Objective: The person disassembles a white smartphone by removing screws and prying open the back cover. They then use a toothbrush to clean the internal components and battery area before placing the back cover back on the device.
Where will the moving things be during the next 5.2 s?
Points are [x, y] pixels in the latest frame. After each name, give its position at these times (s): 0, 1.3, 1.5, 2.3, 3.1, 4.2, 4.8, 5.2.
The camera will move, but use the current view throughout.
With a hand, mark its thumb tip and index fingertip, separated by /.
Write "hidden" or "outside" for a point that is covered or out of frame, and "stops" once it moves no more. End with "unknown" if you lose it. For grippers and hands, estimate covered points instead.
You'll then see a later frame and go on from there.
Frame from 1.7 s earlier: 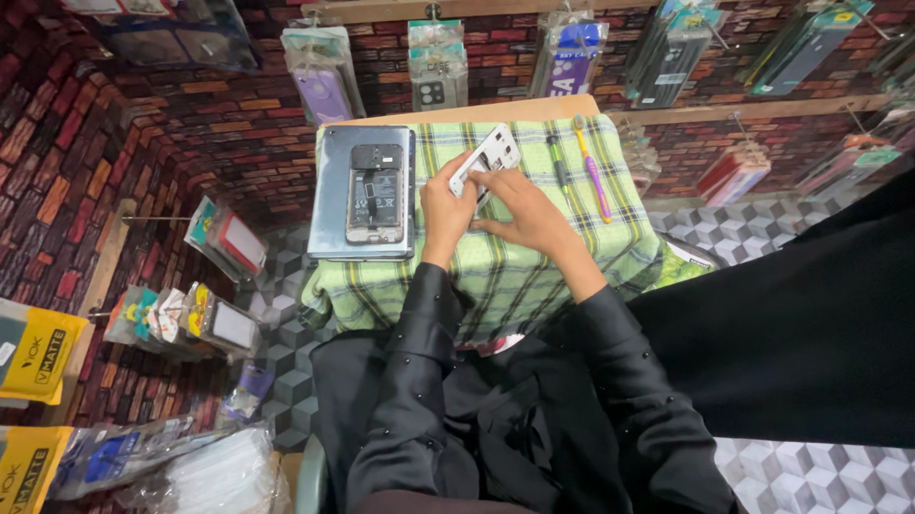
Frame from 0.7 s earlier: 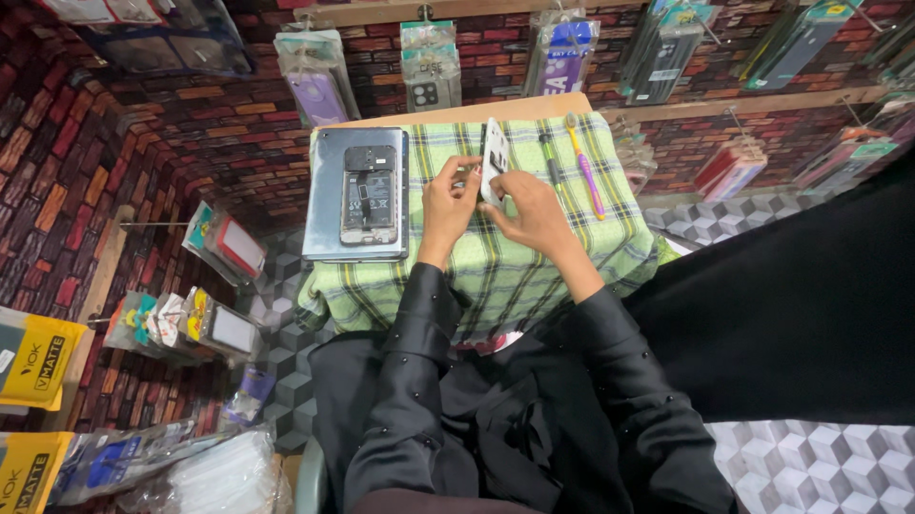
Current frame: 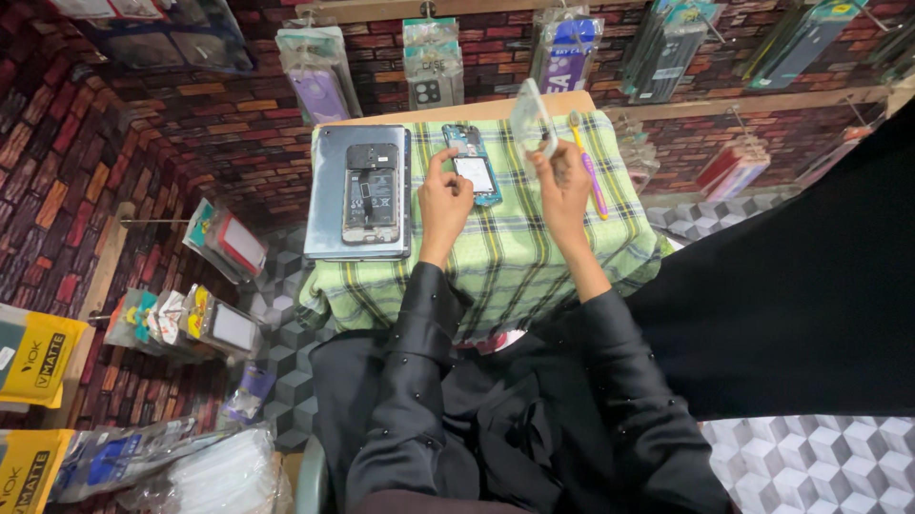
white phone back frame: [532, 126] [445, 140] [430, 143] stops
opened phone body with white label: [470, 164] [456, 140] [472, 149] [484, 189] [491, 199] stops
teal circuit board: [463, 143] [441, 116] [459, 127] [488, 163] [495, 175] stops
yellow and purple toothbrush: [589, 166] [589, 166] [589, 166] [589, 166] [560, 142] [526, 175] stops
left hand: [462, 179]/[455, 150] [457, 166]/[422, 130] [476, 176]/[439, 130] [475, 177]/[474, 169] [479, 187]/[477, 161] [490, 184]/[469, 144] [492, 189]/[461, 134] [492, 188]/[463, 136]
right hand: [537, 154]/[542, 150] [490, 205]/[494, 206] [502, 180]/[517, 183] [553, 157]/[566, 148] [576, 153]/[573, 144] [549, 182]/[538, 171] stops

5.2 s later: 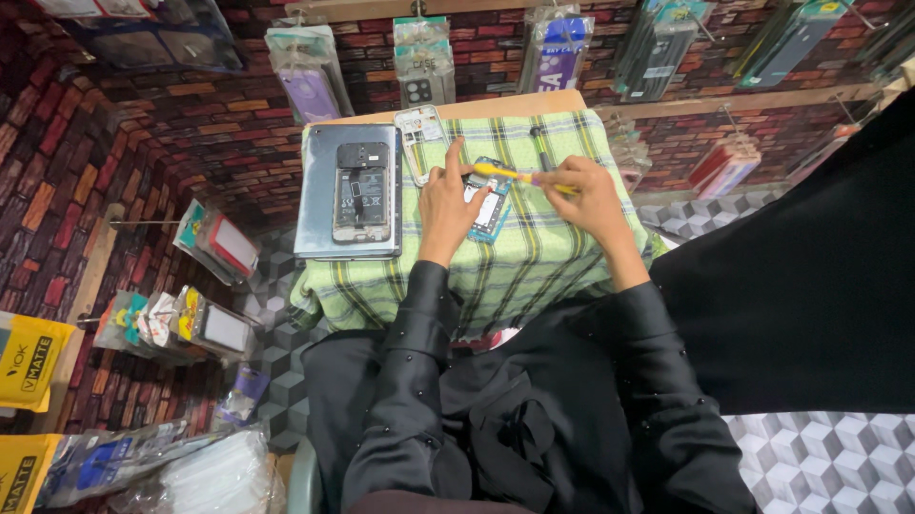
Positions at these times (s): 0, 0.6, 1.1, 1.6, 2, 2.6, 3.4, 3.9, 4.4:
yellow and purple toothbrush: [525, 177] [525, 175] [532, 169] [528, 178] [530, 178] [535, 183] [542, 184] stops
left hand: [488, 189]/[459, 137] [488, 191]/[460, 140] [488, 190]/[461, 140] [489, 191]/[463, 142] [489, 192]/[464, 142] [488, 193]/[470, 147] [485, 188]/[478, 171] stops
right hand: [547, 187]/[538, 176] [542, 186]/[537, 174] [544, 180]/[539, 167] [545, 187]/[541, 176] [546, 188]/[541, 176] [552, 188]/[548, 179] [560, 174]/[563, 188] [568, 173]/[574, 186] [567, 175]/[575, 189]

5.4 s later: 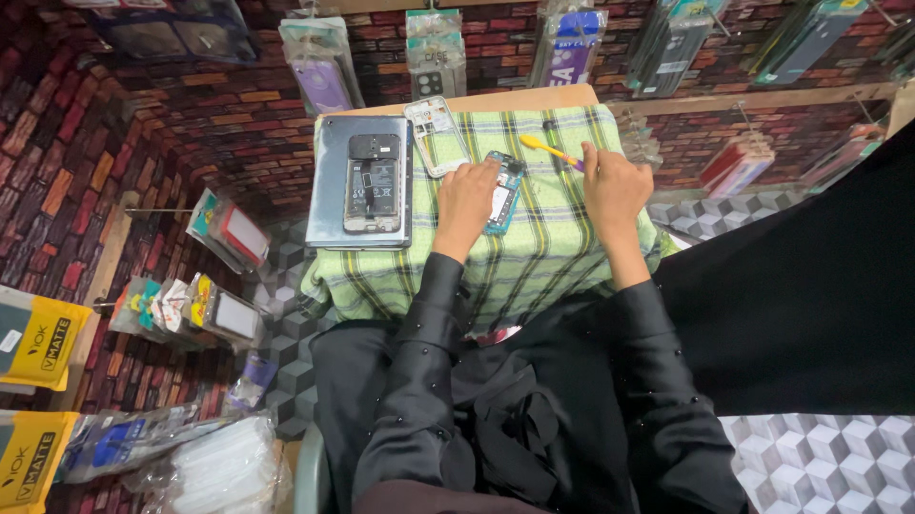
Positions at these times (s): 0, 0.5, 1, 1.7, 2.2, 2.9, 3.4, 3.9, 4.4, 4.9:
teal circuit board: [503, 170] [503, 170] [503, 170] [503, 168] [496, 162] [491, 166] [482, 157] stops
yellow and purple toothbrush: [570, 161] [555, 169] [565, 164] [560, 161] [549, 168] [548, 165] [551, 157] [532, 170] stops
left hand: [492, 181]/[497, 163] [490, 185]/[491, 159] [494, 183]/[501, 169] [497, 175]/[499, 159] [481, 174]/[485, 152] [509, 178]/[486, 145] [464, 152]/[471, 149] [468, 161]/[473, 141] [480, 172]/[476, 142] [471, 165]/[466, 138]
right hand: [584, 145]/[597, 169] [555, 164]/[581, 175] [554, 166]/[582, 179] [553, 166]/[575, 174] [549, 175]/[563, 172] [560, 179]/[557, 164] [564, 173]/[564, 157] [547, 181]/[541, 162] stops

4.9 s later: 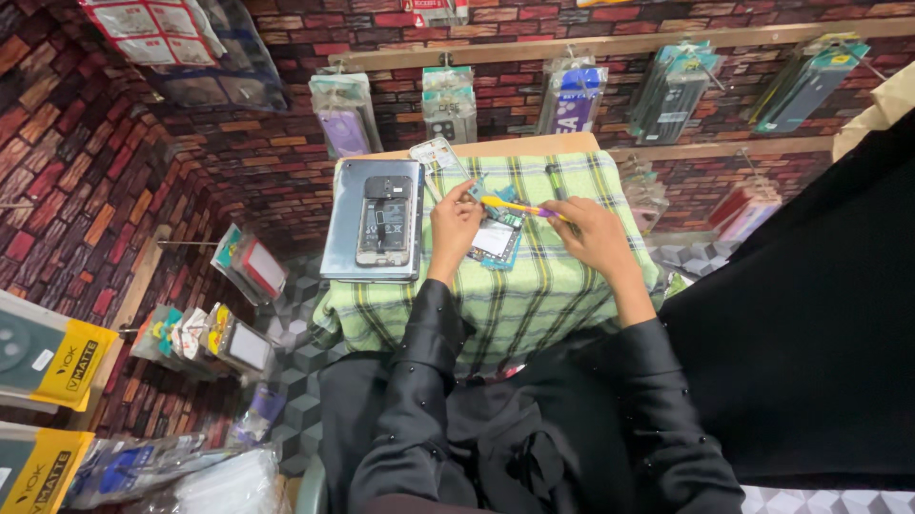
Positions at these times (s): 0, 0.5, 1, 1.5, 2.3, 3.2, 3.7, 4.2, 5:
left hand: [480, 205]/[476, 180] [473, 199]/[470, 183] [467, 195]/[462, 181] [469, 200]/[466, 182] [470, 200]/[468, 183] [488, 211]/[488, 196] [493, 210]/[488, 196] [489, 203]/[485, 196] [476, 192]/[464, 188]

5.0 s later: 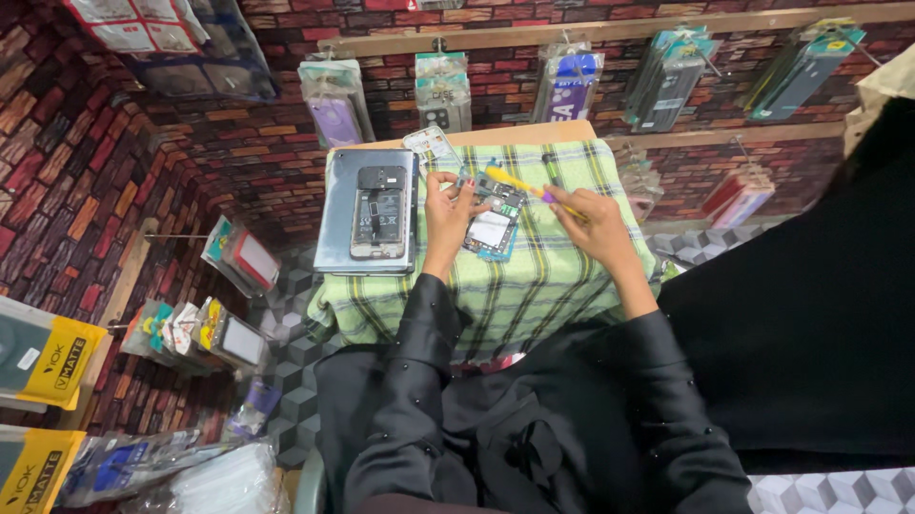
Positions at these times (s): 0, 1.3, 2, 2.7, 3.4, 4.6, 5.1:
teal circuit board: [475, 180] [465, 180] [454, 177] [460, 196] [473, 201] [483, 195] [486, 200]
yellow and purple toothbrush: [539, 193] [547, 186] [557, 180] [549, 189] [537, 203] [543, 195] [537, 200]
left hand: [471, 182]/[458, 178] [466, 185]/[449, 171] [454, 190]/[441, 162] [469, 196]/[472, 186] [477, 213]/[473, 204] [500, 216]/[476, 176] [506, 224]/[479, 174]
right hand: [555, 209]/[547, 186] [559, 201]/[556, 184] [567, 196]/[568, 178] [562, 205]/[560, 189] [554, 217]/[550, 202] stops

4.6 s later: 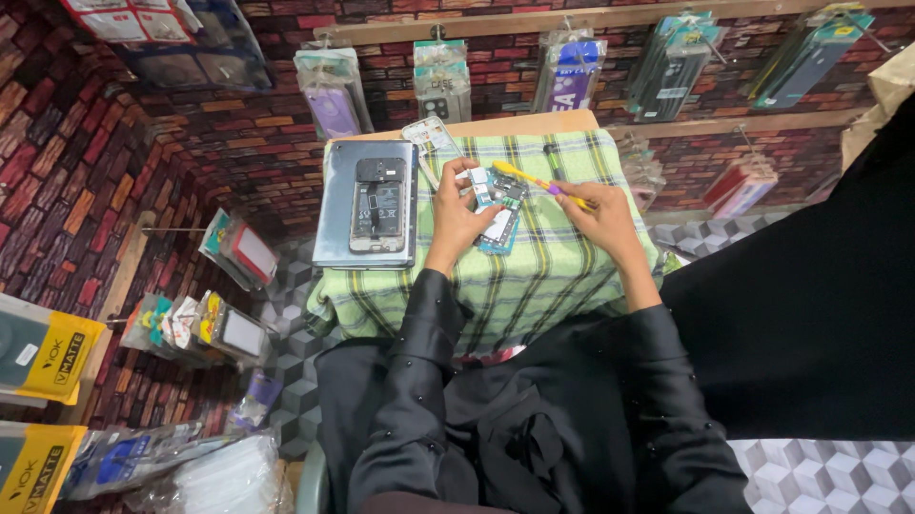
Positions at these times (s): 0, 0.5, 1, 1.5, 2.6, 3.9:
teal circuit board: [483, 186] [487, 190] [492, 188] [481, 180] [461, 177] [465, 184]
left hand: [501, 207]/[476, 167] [507, 215]/[480, 164] [509, 217]/[478, 155] [502, 204]/[464, 154] [476, 191]/[463, 176] [473, 180]/[475, 172]

